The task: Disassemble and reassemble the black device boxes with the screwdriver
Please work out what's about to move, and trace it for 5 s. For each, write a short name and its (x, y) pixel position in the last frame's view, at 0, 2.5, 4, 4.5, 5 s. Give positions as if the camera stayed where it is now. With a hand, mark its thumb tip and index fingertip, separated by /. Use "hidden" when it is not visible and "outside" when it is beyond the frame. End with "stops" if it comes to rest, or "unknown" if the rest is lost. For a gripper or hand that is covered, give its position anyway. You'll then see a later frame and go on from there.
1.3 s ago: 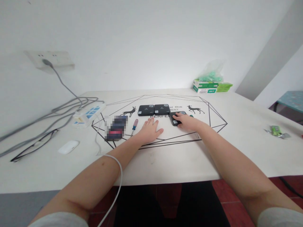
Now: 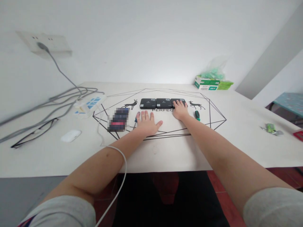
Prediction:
black device box: (178, 103) (184, 103) stops
black device box: (148, 103) hidden (182, 115) (166, 118) (168, 120)
green-handled screwdriver: (197, 116) (197, 116) (197, 116) (197, 116) (186, 105)
left hand: (161, 121)/(151, 113) (153, 111)/(152, 105) (161, 116)/(156, 111) (165, 128)/(159, 111) (166, 129)/(160, 112)
right hand: (175, 109)/(174, 102) (142, 121)/(143, 108) (181, 108)/(180, 105) (165, 115)/(166, 110) (194, 114)/(195, 110)

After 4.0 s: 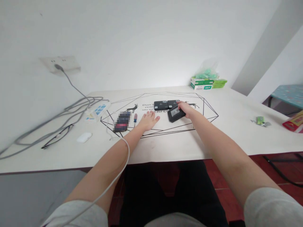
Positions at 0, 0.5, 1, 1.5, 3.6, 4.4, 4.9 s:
black device box: (176, 114) (163, 118) (165, 119) (164, 119) (167, 122) stops
green-handled screwdriver: (191, 115) (191, 115) (179, 106) (162, 95) (160, 102) stops
left hand: (158, 117)/(154, 113) (163, 128)/(157, 113) (163, 128)/(159, 113) (163, 128)/(160, 114) (165, 131)/(163, 115) stops
right hand: (176, 108)/(175, 105) (162, 115)/(163, 111) (188, 113)/(190, 109) (161, 96)/(161, 87) (158, 100)/(157, 96) (158, 101)/(160, 96) (161, 99)/(158, 97)

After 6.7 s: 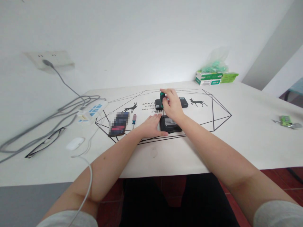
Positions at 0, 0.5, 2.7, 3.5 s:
right hand: (165, 99)/(159, 91) (162, 101)/(159, 91) (162, 102)/(161, 92) (161, 105)/(160, 95)

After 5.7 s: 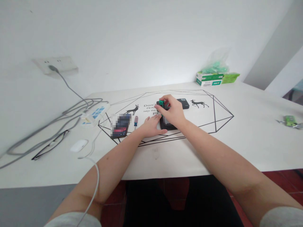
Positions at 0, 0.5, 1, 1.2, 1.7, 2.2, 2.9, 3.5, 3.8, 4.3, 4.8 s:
right hand: (157, 105)/(160, 102) (166, 104)/(159, 102) (158, 104)/(161, 102) (162, 105)/(159, 99) (167, 103)/(159, 101) (161, 105)/(159, 100) (156, 106)/(159, 100) (166, 103)/(159, 99) (163, 104)/(160, 97) (164, 103)/(162, 95) (161, 104)/(159, 100)

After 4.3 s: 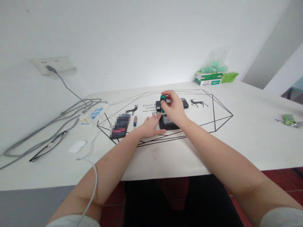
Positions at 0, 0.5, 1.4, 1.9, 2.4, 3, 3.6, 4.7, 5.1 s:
green-handled screwdriver: (163, 103) (161, 106) (163, 104) (163, 106) (163, 104) (164, 102) (167, 100) (178, 95) (178, 96)
right hand: (163, 102)/(161, 95) (160, 104)/(158, 99) (161, 105)/(160, 94) (168, 102)/(160, 99) (159, 104)/(161, 98) (163, 102)/(161, 97) (166, 99)/(166, 93) (176, 94)/(175, 89) (176, 95)/(175, 90)

